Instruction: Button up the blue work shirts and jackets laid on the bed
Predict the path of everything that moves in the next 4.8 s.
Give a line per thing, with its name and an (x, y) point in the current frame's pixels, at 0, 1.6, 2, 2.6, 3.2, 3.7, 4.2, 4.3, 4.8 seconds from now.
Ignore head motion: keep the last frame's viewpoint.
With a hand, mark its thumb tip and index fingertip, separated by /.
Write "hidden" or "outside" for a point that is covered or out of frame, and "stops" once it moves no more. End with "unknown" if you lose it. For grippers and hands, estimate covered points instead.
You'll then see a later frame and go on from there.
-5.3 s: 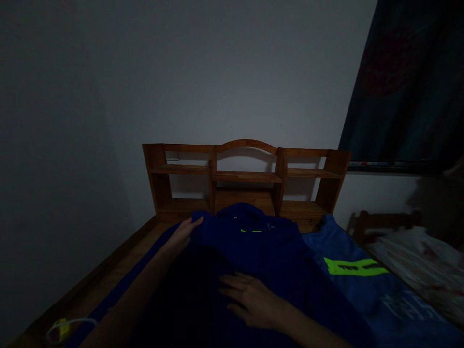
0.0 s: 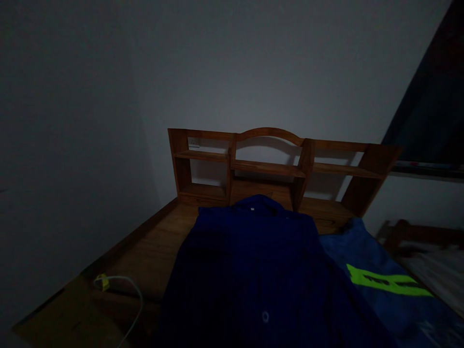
dark blue work jacket: hidden (259, 238) (259, 239) (257, 266) (264, 260) (260, 263) (266, 262) (283, 246) (273, 202)

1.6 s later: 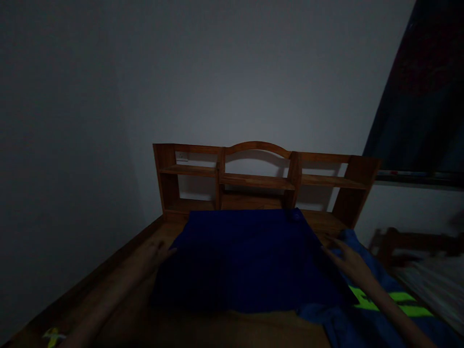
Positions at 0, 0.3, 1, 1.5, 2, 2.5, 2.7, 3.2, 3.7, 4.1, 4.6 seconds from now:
dark blue work jacket: (250, 259) (248, 262) (244, 301) (254, 287) (250, 290) (254, 295) (271, 274) (258, 223) (258, 322) (240, 309) (243, 312)
right hand: (324, 249)/(325, 240) (348, 290)/(347, 293) outside/(327, 311) outside/(257, 321) (265, 337)/(257, 314) (366, 338)/(340, 280) (379, 273)/(354, 238) (350, 251)/(330, 234) (307, 303)/(296, 272) (272, 345)/(262, 298) outside/(280, 336)

